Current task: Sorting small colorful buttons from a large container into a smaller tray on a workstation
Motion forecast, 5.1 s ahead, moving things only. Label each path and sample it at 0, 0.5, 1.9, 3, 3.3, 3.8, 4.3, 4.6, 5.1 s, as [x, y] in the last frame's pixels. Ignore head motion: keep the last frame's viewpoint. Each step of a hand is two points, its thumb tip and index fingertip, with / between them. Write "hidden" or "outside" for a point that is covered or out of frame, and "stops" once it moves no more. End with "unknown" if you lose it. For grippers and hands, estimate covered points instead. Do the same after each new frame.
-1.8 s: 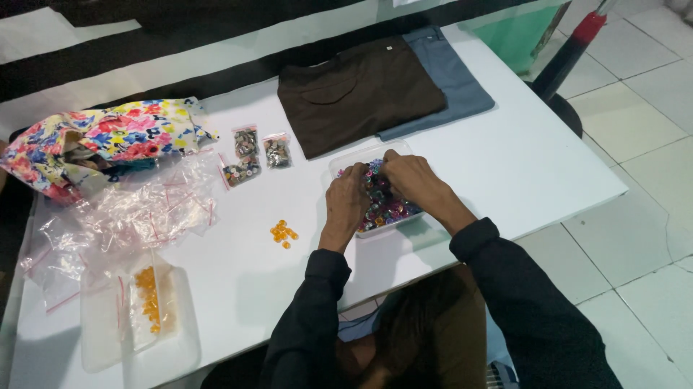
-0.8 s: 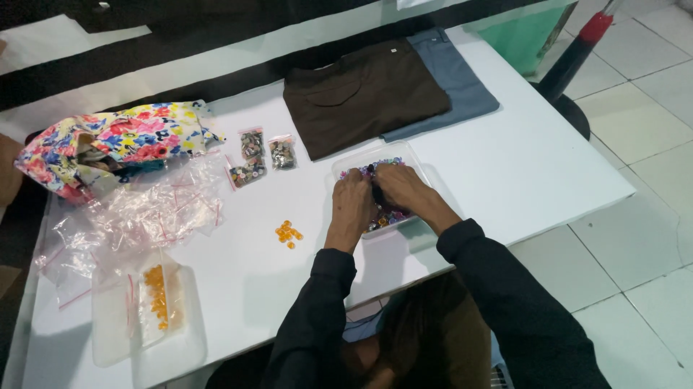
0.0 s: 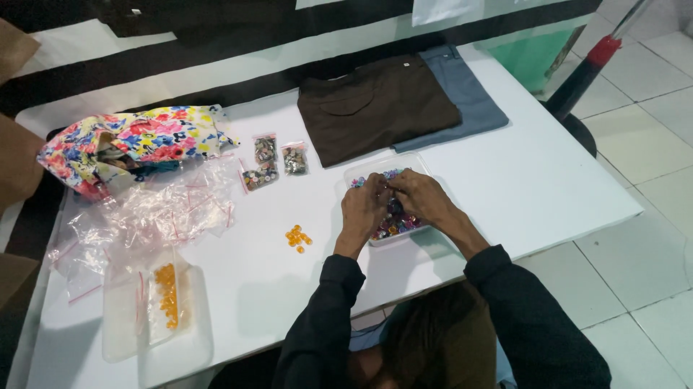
left hand: [387, 193]/[382, 185] [382, 192]/[383, 180] [377, 185]/[377, 178] [378, 184]/[378, 182] [377, 184]/[377, 180] [381, 184]/[380, 179] [301, 248]/[293, 246] [296, 245]/[291, 241] [295, 247]/[284, 237]
right hand: [397, 193]/[388, 188] [397, 193]/[393, 177] [399, 183]/[402, 180] [394, 192]/[392, 187] [394, 190]/[389, 188] [388, 185]/[381, 173] [312, 243]/[308, 237] [306, 245]/[300, 236] [307, 249]/[305, 228]

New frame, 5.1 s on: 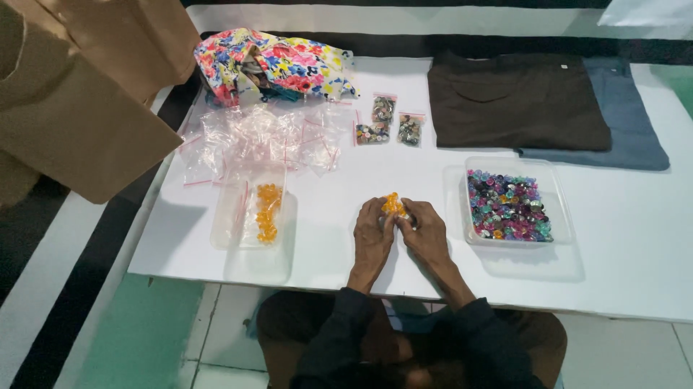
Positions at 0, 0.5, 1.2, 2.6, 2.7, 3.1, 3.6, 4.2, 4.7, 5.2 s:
small clear zip bag: hidden hidden [322, 152] [402, 185] [398, 188] [386, 184] [390, 191] [393, 192] [385, 190] [397, 203]
left hand: [395, 213]/[386, 200] [372, 208]/[372, 201] [306, 173]/[301, 163] [390, 190]/[388, 189] [387, 185]/[383, 188] [391, 189]/[388, 189] [393, 192]/[392, 189] [387, 195]/[390, 195] [373, 190]/[376, 184] [389, 206]/[390, 203]
right hand: [398, 219]/[404, 198] [388, 213]/[395, 194] [327, 170]/[325, 164] [415, 169]/[418, 169] [413, 175]/[433, 154] [390, 201]/[391, 192] [398, 197]/[395, 197] [406, 201]/[403, 196] [394, 210]/[383, 197] [408, 207]/[401, 203]

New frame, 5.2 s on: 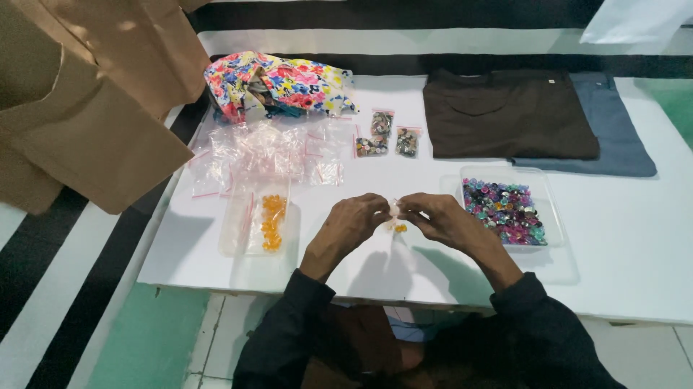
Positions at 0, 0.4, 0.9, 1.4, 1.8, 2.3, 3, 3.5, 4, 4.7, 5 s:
small clear zip bag: [394, 213] [364, 217] [375, 213] [374, 216] [377, 215] [377, 218] [366, 214] [367, 215] [367, 216] [362, 212] [367, 213]
bunch of orange buttons: [400, 227] [400, 227] [400, 227] [400, 227] [400, 227] [400, 227] [382, 221] stops
left hand: [387, 216]/[387, 213] [363, 220]/[362, 210] [371, 217]/[369, 211] [369, 217]/[369, 208] [373, 216]/[374, 205] [374, 217]/[373, 210] [362, 216]/[363, 204] [366, 216]/[366, 204] [363, 212]/[363, 201] [356, 212]/[354, 206] [360, 213]/[360, 207]
right hand: [405, 216]/[398, 212] [388, 232]/[393, 210] [403, 224]/[400, 220] [405, 221]/[401, 218] [392, 205]/[392, 194] [382, 201]/[378, 197] [393, 221]/[384, 216] [395, 206]/[394, 194] [372, 204]/[369, 189] [392, 224]/[391, 221] [400, 222]/[397, 214]

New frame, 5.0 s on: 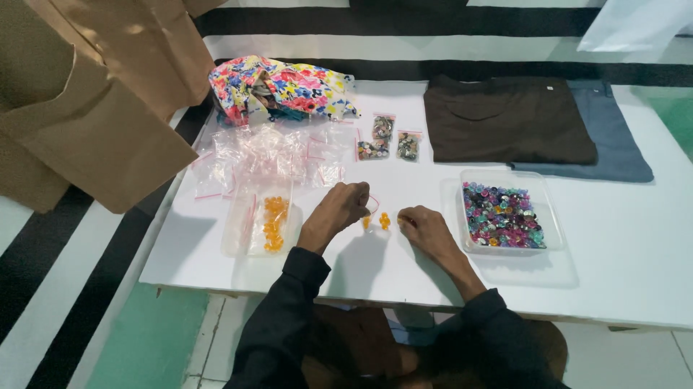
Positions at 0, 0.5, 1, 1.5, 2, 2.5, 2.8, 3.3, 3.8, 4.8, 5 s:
bunch of orange buttons: [384, 221] [374, 223] [360, 220] [364, 222] [366, 224] [366, 221] [366, 221] [371, 220] [381, 228] [380, 228] [368, 224]
left hand: [362, 212]/[362, 206] [366, 213]/[365, 205] [355, 212]/[352, 206] [361, 212]/[358, 207] [363, 213]/[360, 208] [364, 212]/[359, 206] [364, 213]/[360, 207] [369, 212]/[363, 207] [386, 217]/[376, 186] [378, 207]/[377, 207] [356, 196]/[355, 199]
right hand: [401, 221]/[399, 214] [379, 201]/[372, 192] [379, 225]/[380, 216] [393, 215]/[392, 211] [375, 198]/[375, 190] [391, 215]/[390, 207] [390, 207]/[390, 201] [379, 220]/[384, 196] [386, 215]/[384, 201] [382, 215]/[376, 208] [371, 218]/[369, 208]

